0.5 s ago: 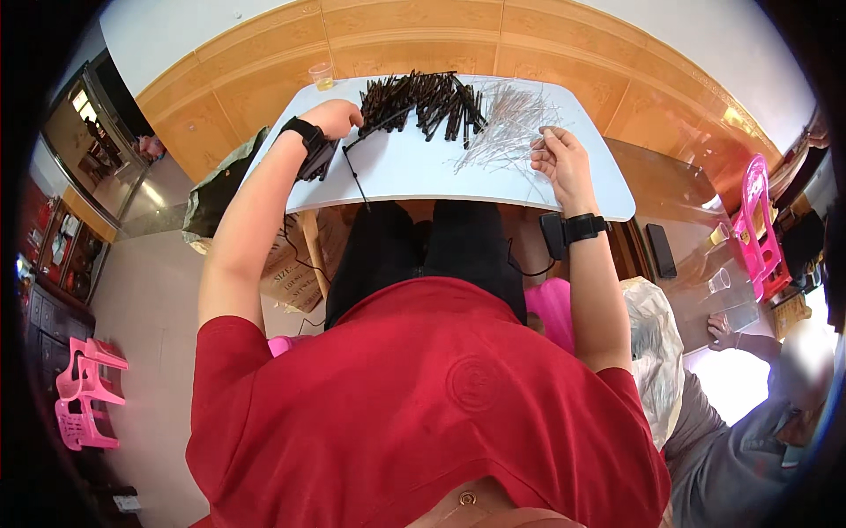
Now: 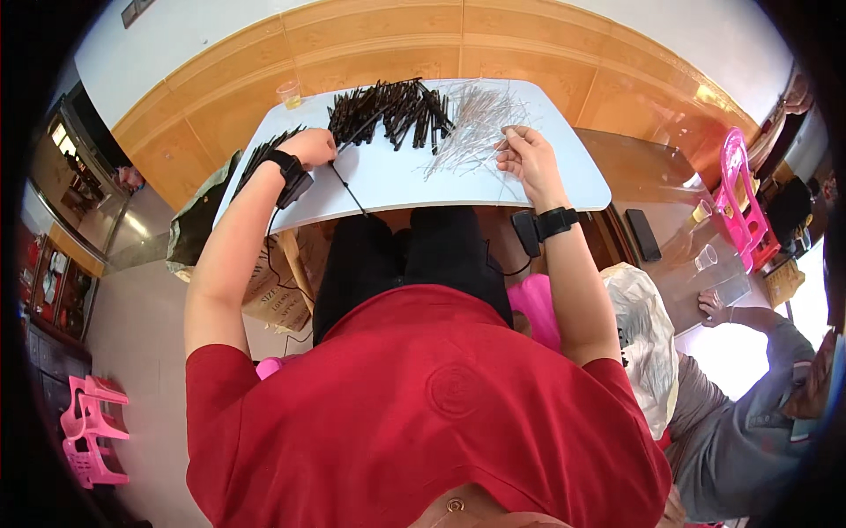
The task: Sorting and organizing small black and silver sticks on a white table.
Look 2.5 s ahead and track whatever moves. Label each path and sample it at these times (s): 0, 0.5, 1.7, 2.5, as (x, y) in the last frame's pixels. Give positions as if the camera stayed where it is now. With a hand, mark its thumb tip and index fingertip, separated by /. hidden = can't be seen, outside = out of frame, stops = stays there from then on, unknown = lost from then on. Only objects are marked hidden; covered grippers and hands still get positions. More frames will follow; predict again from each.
black hinged stick: (333, 160) (327, 150) (444, 126) (442, 142)
thin silver stick: (502, 139) (552, 87) (465, 150) (472, 154)
left hand: (327, 164)/(329, 154) (327, 152)/(328, 146) (439, 157)/(445, 155) (441, 171)/(444, 159)
right hand: (510, 130)/(503, 132) (550, 98)/(538, 99) (478, 141)/(470, 140) (493, 136)/(487, 138)

